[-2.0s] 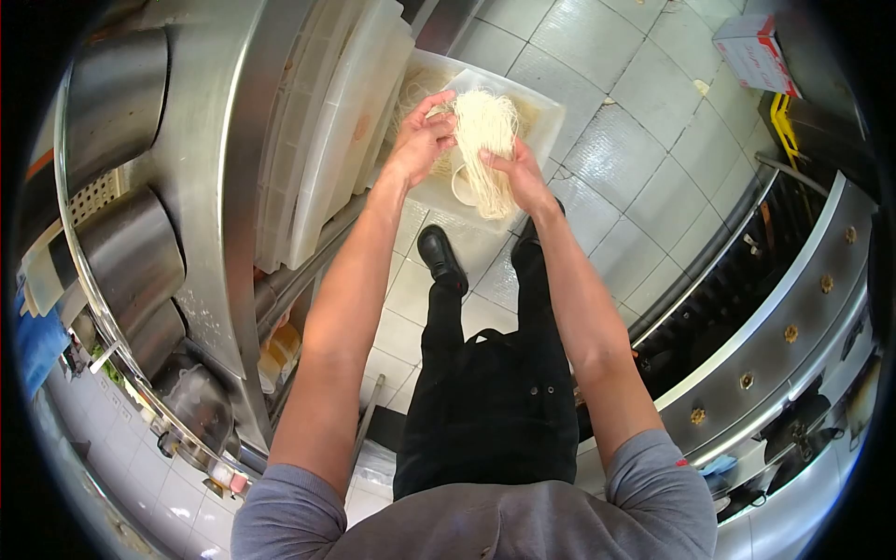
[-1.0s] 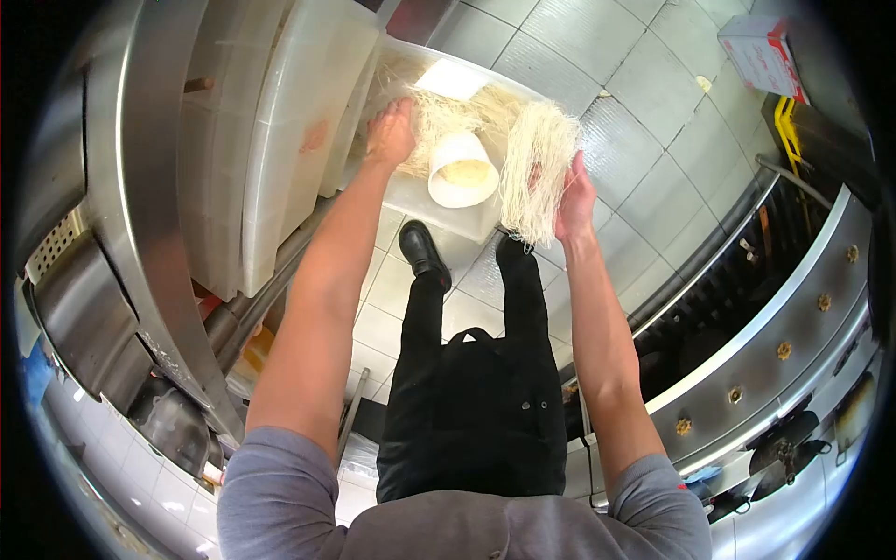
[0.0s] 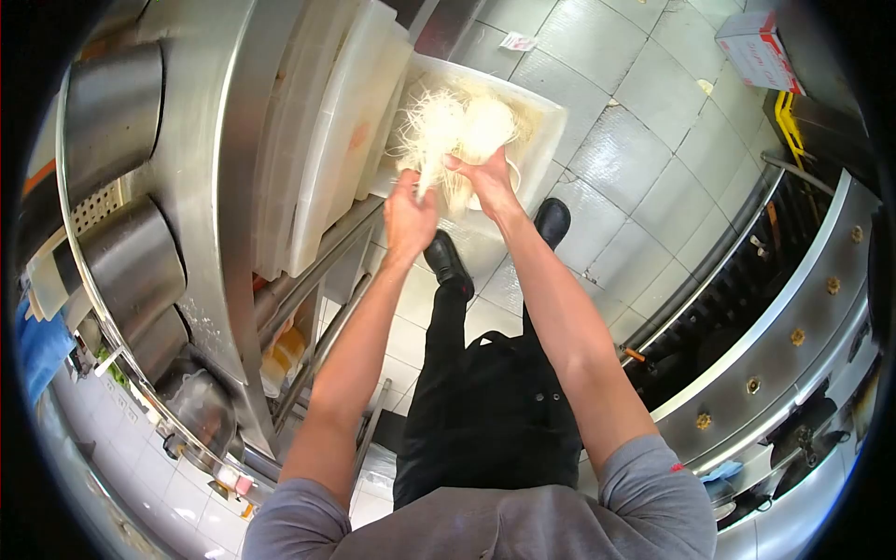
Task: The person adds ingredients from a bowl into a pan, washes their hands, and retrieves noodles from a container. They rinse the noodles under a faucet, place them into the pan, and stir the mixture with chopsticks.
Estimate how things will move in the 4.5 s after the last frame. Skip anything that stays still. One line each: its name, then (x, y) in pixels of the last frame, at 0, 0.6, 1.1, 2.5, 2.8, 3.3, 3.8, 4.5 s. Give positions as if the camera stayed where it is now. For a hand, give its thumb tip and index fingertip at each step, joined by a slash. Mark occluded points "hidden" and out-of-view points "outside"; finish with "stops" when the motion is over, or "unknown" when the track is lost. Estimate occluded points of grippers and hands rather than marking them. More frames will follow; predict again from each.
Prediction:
bundle of pale noodles: (486, 133) (503, 146) (546, 137) (480, 129) (493, 128) (535, 116) (543, 155) (522, 147)
tangled clump of loose noodles: (434, 130) (439, 146) (416, 162) (435, 135) (439, 132) (440, 131) (454, 126) (435, 155)
left hand: (432, 189)/(422, 180) (421, 169)/(406, 152) (388, 182)/(401, 175) (435, 166)/(434, 154) (430, 148)/(428, 139) (407, 156)/(396, 133) (443, 172)/(426, 143) (435, 170)/(431, 156)
right hand: (451, 158)/(474, 130) (476, 167)/(486, 142) (518, 147)/(533, 125) (456, 157)/(459, 139) (472, 150)/(474, 133) (508, 137)/(507, 123) (520, 164)/(513, 154) (498, 151)/(496, 143)

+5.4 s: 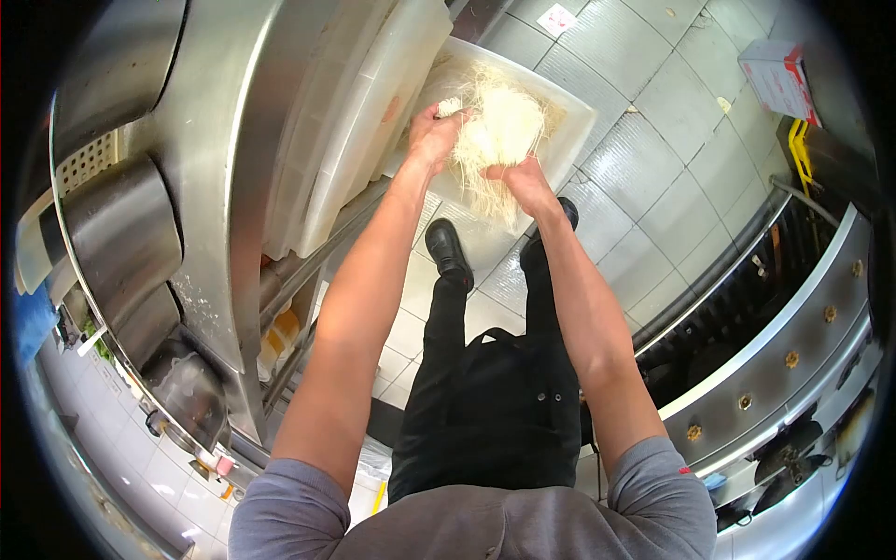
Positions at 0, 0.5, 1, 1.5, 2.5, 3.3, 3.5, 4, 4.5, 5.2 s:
bundle of pale noodles: (504, 140) (532, 140) (569, 143) (596, 149) (600, 155) (520, 135) (514, 137) (543, 137) stops
tangled clump of loose noodles: (459, 115) (464, 110) (469, 104) (465, 114) (492, 106) (471, 136) (469, 137) (456, 142) (473, 134) (463, 119)
left hand: (469, 114)/(460, 107) (441, 123)/(439, 100) (465, 141)/(453, 119) (423, 132)/(400, 122) (479, 126)/(473, 115) (460, 154)/(456, 144) (466, 144)/(465, 131) (451, 140)/(449, 125) (470, 140)/(458, 122) (438, 130)/(429, 123)
right hand: (484, 170)/(488, 144) (512, 166)/(512, 148) (547, 152)/(546, 138) (578, 154)/(576, 141) (580, 161)/(577, 144) (487, 162)/(488, 143) (489, 167)/(489, 143) (519, 156)/(516, 138) (515, 163)/(508, 140) (519, 165)/(522, 141)

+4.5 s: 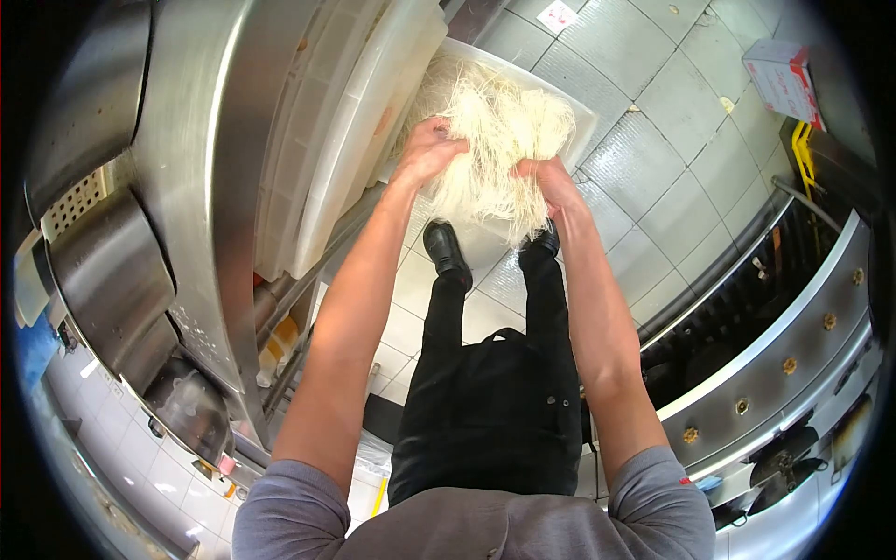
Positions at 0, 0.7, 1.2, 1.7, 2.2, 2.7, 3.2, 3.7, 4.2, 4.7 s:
bundle of pale noodles: (535, 147) (541, 146) (522, 140) (532, 134) (534, 133) (537, 133) (519, 132) (540, 141) (530, 138) (538, 130)
tangled clump of loose noodles: (470, 140) (460, 123) (467, 137) (447, 152) (452, 148) (439, 147) (456, 132) (449, 152) (465, 146) (463, 136)
left hand: (467, 146)/(455, 127) (434, 135)/(425, 127) (472, 125)/(470, 118) (462, 131)/(455, 119) (467, 143)/(464, 124) (452, 144)/(450, 131) (476, 137)/(468, 127) (461, 144)/(456, 125) (459, 139)/(459, 137) (458, 148)/(453, 142)
right hand: (513, 173)/(506, 147) (517, 174)/(521, 148) (506, 157)/(503, 145) (500, 148)/(505, 128) (507, 144)/(510, 128) (508, 141)/(511, 128) (493, 156)/(495, 141) (510, 154)/(512, 140) (497, 154)/(501, 135) (518, 152)/(517, 143)

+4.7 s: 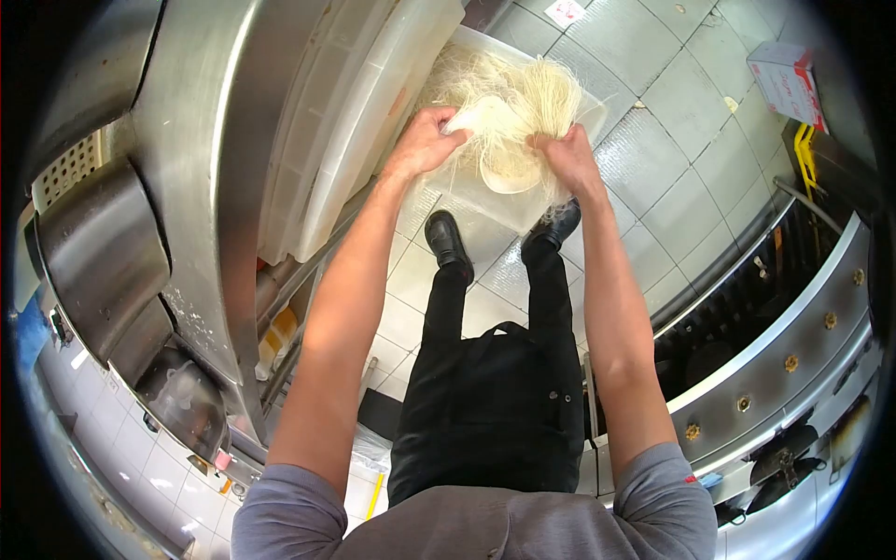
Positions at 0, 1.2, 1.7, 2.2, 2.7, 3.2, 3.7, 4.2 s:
bundle of pale noodles: (550, 119) (498, 128) (546, 152) (578, 178) (555, 149) (551, 146) (567, 206) (490, 142)
tangled clump of loose noodles: (473, 123) (466, 113) (475, 101) (478, 110) (492, 103) (468, 109) (470, 105) hidden
translucent plastic noodle bin: (501, 129) (501, 129) (501, 129) (501, 129) (501, 129) (501, 129) (500, 127) (434, 90)
left hand: (469, 135)/(464, 129) (473, 95)/(491, 92) (492, 132)/(484, 110) (472, 148)/(466, 133) (498, 119)/(484, 103) (464, 139)/(457, 115) (435, 110)/(397, 102) (423, 106)/(388, 105)
right hand: (531, 140)/(529, 131) (476, 145)/(512, 100) (540, 147)/(533, 128) (554, 173)/(566, 152) (526, 143)/(530, 130) (524, 138)/(533, 124) (545, 204)/(548, 192) (479, 146)/(471, 142)

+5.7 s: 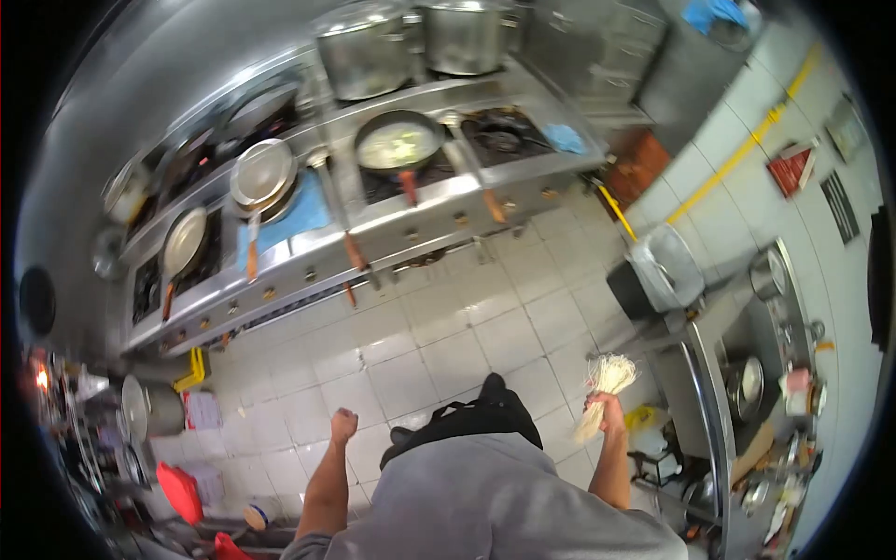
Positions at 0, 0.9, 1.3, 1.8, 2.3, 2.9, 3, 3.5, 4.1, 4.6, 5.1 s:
bundle of pale noodles: (602, 392) (695, 445) (739, 441) (741, 377) (728, 386) (772, 375) (768, 373) (778, 337) stops
left hand: (353, 412)/(350, 413) (629, 269)/(628, 266) (741, 325)/(743, 321) (755, 349)/(757, 347) (776, 330)/(784, 323) (780, 345)/(781, 341) (787, 342)/(786, 342) (790, 339)/(786, 328) (794, 339)/(793, 334) (794, 325)/(791, 326) (787, 330)/(783, 325)
right hand: (596, 395)/(590, 384) (696, 443)/(696, 439) (738, 433)/(739, 432) (741, 373)/(738, 374) (729, 376)/(728, 378) (772, 375)/(773, 374) (767, 372)/(769, 370) (774, 336)/(779, 335) (781, 342)/(778, 340) stops

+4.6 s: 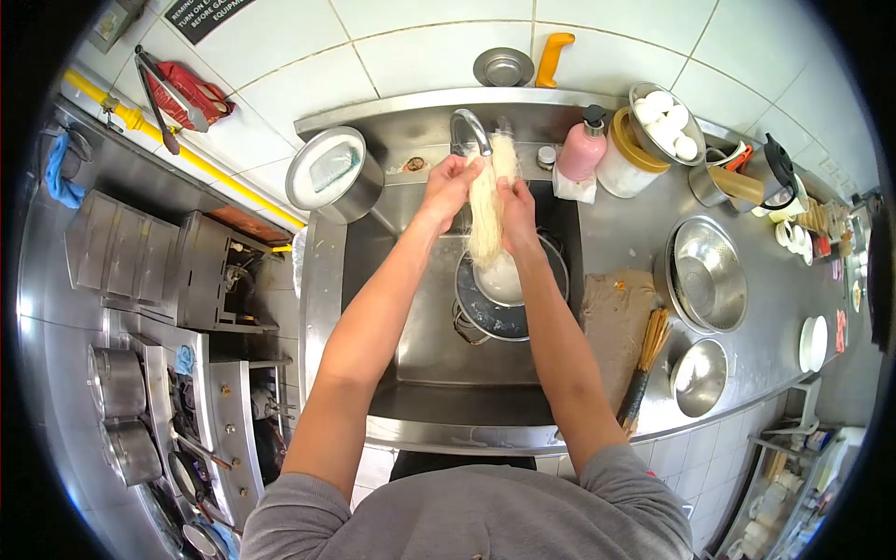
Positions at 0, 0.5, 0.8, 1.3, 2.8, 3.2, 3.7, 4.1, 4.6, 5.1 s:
bundle of pale noodles: (489, 203) (492, 209) (506, 207) (496, 210) (482, 193) (512, 166) (518, 173) (504, 182) (484, 225) (490, 220)
left hand: (478, 159)/(478, 166) (487, 174)/(471, 181) (483, 164)/(479, 172) (473, 172)/(469, 173) (490, 194)/(496, 186) (491, 193)/(487, 185) (491, 171)/(490, 174) (506, 156)/(504, 154) (501, 150)/(504, 162) (488, 146)/(487, 157)
right hand: (502, 178)/(497, 175) (509, 194)/(502, 189) (518, 198)/(512, 187) (503, 199)/(499, 186) (506, 241)/(519, 211) (500, 165)/(505, 159) (510, 168)/(518, 152) (486, 182)/(492, 164) (468, 211)/(467, 201) (477, 235)/(481, 228)

